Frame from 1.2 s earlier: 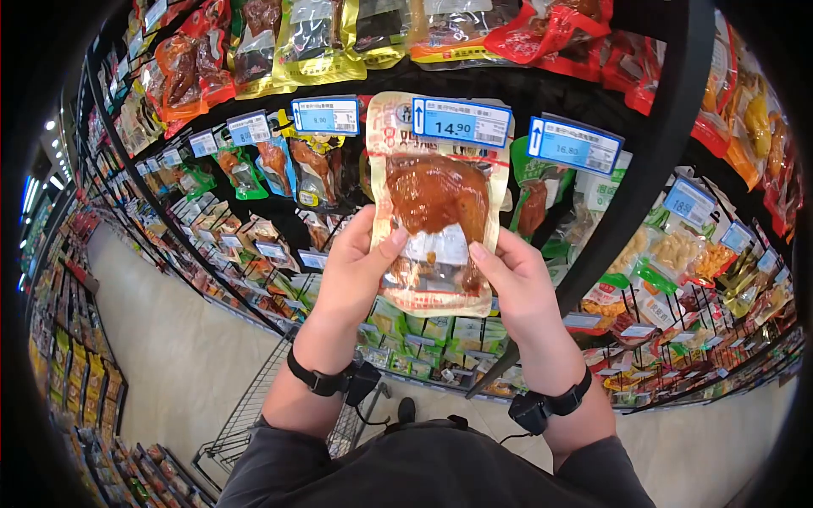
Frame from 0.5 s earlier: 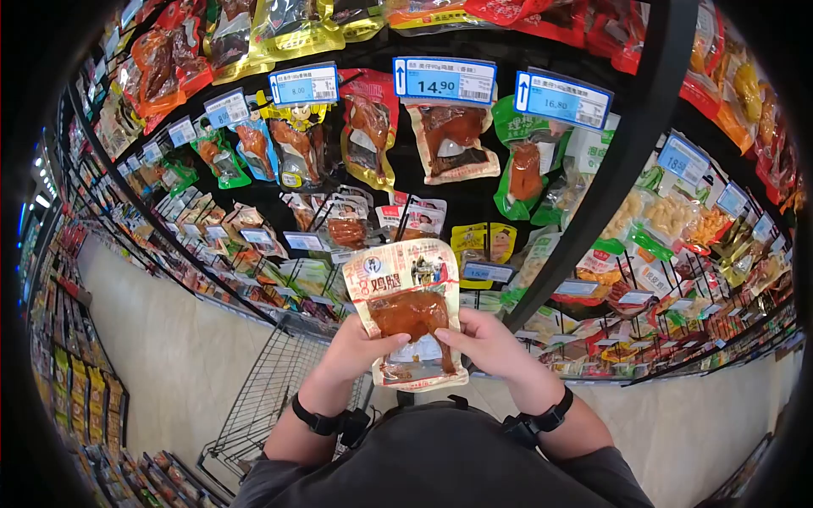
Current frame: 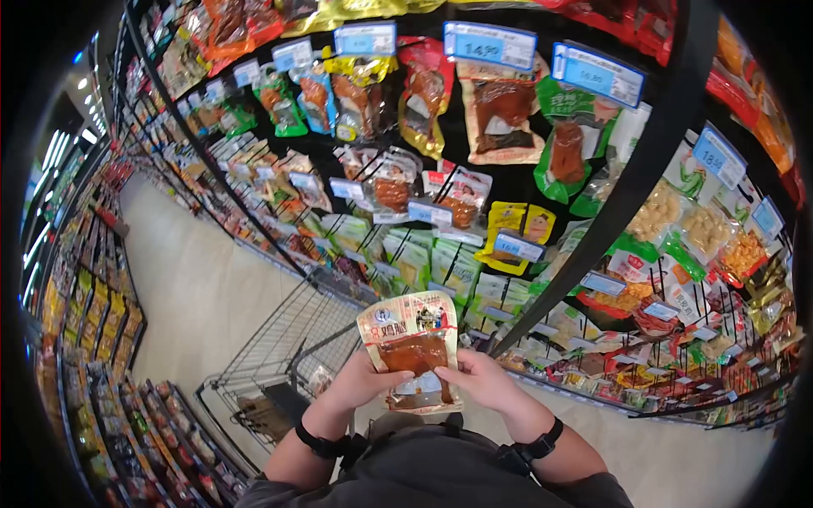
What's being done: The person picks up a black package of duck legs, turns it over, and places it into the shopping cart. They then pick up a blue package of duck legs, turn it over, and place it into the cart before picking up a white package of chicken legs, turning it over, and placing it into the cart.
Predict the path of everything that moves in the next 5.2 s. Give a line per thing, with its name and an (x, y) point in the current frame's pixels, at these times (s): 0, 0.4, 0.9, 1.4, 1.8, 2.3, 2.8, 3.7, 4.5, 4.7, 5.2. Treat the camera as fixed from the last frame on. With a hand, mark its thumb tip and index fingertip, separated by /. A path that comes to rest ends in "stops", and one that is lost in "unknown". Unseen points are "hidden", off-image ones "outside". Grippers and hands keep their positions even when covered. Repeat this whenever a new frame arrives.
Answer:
white package of chicken legs: (413, 352) (374, 374) (251, 414) (228, 435) (230, 411) (292, 395) (322, 392) stops
left hand: (409, 375)/(415, 349) (368, 395)/(374, 375) (251, 432)/(252, 415) (222, 446)/(222, 440) (224, 425)/(228, 419) (280, 401)/(285, 399) (311, 394)/(314, 398) (281, 387)/(287, 386) (223, 447)/(227, 443) (232, 437)/(236, 432) (252, 421)/(258, 416)
right hand: (440, 373)/(440, 368) (398, 387)/(395, 385) (264, 417)/(268, 417) (236, 435)/(239, 431) (241, 416)/(238, 407) (306, 395)/(304, 391) (341, 391)/(339, 392) (326, 385)/(332, 385) (341, 403)/(342, 400) (366, 419)/(367, 415) (417, 444)/(418, 440)

